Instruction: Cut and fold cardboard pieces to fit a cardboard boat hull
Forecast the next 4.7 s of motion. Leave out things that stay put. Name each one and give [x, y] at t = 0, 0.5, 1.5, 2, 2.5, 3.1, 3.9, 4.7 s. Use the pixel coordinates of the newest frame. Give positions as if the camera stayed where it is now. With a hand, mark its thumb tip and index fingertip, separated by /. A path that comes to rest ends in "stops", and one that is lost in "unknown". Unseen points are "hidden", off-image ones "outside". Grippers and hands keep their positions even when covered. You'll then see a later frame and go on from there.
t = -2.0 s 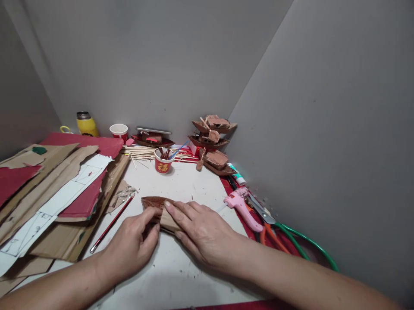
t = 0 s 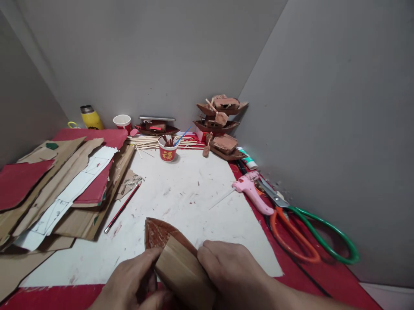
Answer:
brown cardboard boat hull: [181, 269] [182, 257] [165, 265] [174, 274] outside [177, 297] [176, 291] [174, 288]
folded tan cardboard piece with red underside: [184, 274] [176, 245] [183, 239] [161, 309] outside [185, 295] [176, 287] [179, 298]
left hand: [165, 289]/[170, 253] [161, 262]/[161, 228] [128, 230]/[144, 199] [139, 226]/[179, 224] unknown
right hand: [206, 281]/[203, 276] [197, 247]/[188, 244] [180, 271]/[168, 237] [184, 260]/[195, 210] outside/[165, 300] outside/[164, 256] outside/[148, 255] outside/[149, 253]

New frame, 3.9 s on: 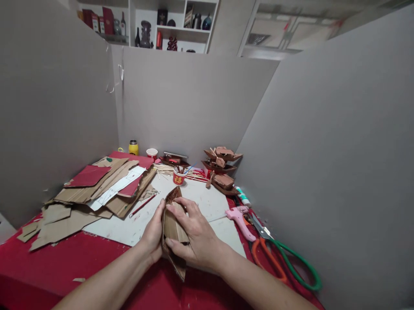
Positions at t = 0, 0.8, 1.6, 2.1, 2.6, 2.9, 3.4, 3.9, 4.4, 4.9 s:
brown cardboard boat hull: [174, 234] [175, 230] [179, 228] [184, 230] [183, 228] [182, 228] [179, 229] [179, 230] [185, 231] [183, 238]
folded tan cardboard piece with red underside: [175, 226] [176, 224] [177, 220] [181, 226] [180, 225] [179, 224] [178, 224] [179, 222] [183, 221] [178, 226]
left hand: [167, 200]/[180, 203] [166, 197]/[176, 199] [179, 213]/[180, 203] [188, 219]/[185, 206] stops
right hand: [170, 241]/[166, 207] [165, 242]/[168, 201] [190, 220]/[197, 192] [190, 225]/[191, 205] [187, 231]/[187, 209] [186, 234]/[189, 207] [182, 244]/[188, 204] [188, 238]/[183, 210] [194, 235]/[188, 215] [195, 237]/[186, 223]

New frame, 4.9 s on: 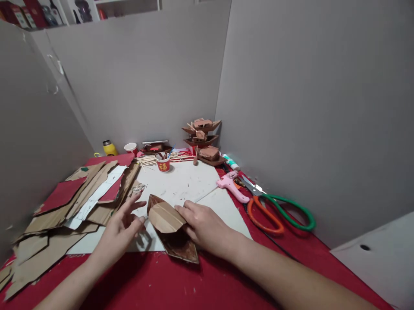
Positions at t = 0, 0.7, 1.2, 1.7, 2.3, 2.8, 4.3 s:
brown cardboard boat hull: [172, 229] [181, 216] [175, 223] stops
folded tan cardboard piece with red underside: [167, 217] [173, 219] [172, 197] [178, 198] [169, 173] [184, 182] [187, 205]
left hand: [147, 213]/[141, 194] [161, 212]/[163, 205] [159, 192]/[157, 191] [164, 196]/[161, 194] [157, 182]/[151, 175] [175, 192]/[171, 192] [183, 190]/[183, 199]
right hand: [186, 222]/[174, 211] [194, 222]/[184, 219] [184, 210]/[177, 191] [198, 198]/[187, 183] [197, 190]/[194, 185] [188, 201]/[179, 193] [202, 198]/[187, 185]

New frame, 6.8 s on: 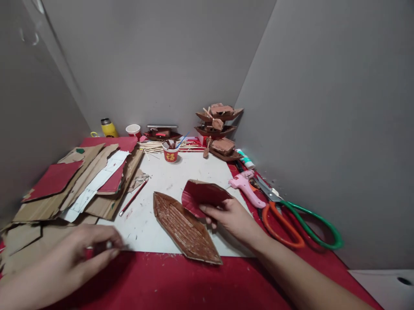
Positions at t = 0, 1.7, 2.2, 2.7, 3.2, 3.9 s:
folded tan cardboard piece with red underside: [204, 199] [190, 242] [189, 225] [187, 232] [188, 226] [185, 223]

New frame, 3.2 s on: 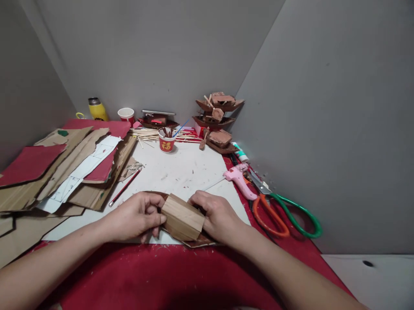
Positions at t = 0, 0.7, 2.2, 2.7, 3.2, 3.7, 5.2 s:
brown cardboard boat hull: [182, 223] [181, 219] [182, 219] [182, 219] [182, 222] [190, 234] [194, 230]
left hand: [174, 218]/[168, 221] [166, 219]/[162, 224] [170, 218]/[167, 220] [165, 216]/[167, 215] [167, 228]/[170, 225] [172, 243]/[173, 243] [174, 232]/[177, 231]
right hand: [200, 213]/[192, 214] [199, 210]/[189, 211] [195, 210]/[194, 211] [195, 212]/[192, 213] [195, 213]/[187, 208] [197, 226]/[183, 217] [205, 215]/[206, 217]

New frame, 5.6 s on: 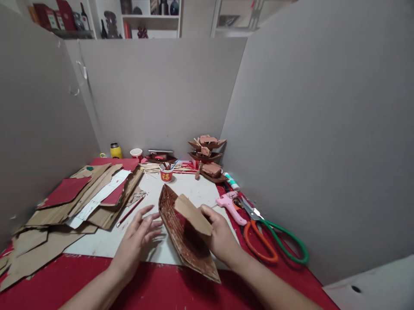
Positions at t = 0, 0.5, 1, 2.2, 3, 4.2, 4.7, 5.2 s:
brown cardboard boat hull: [185, 235] [180, 232] [182, 233] hidden [169, 224] stops
folded tan cardboard piece with red underside: [193, 216] [190, 218] [189, 221] [192, 216] [189, 216] [196, 217] [200, 222] [200, 234]
left hand: [152, 215]/[155, 208] [167, 208]/[178, 203] [170, 209]/[180, 203] unknown
right hand: [189, 223]/[198, 226] [188, 227]/[191, 230] [190, 228]/[192, 229] [186, 224]/[184, 227] [187, 220]/[192, 228] [186, 221]/[185, 233] [187, 223]/[184, 225] [189, 235]/[193, 251]

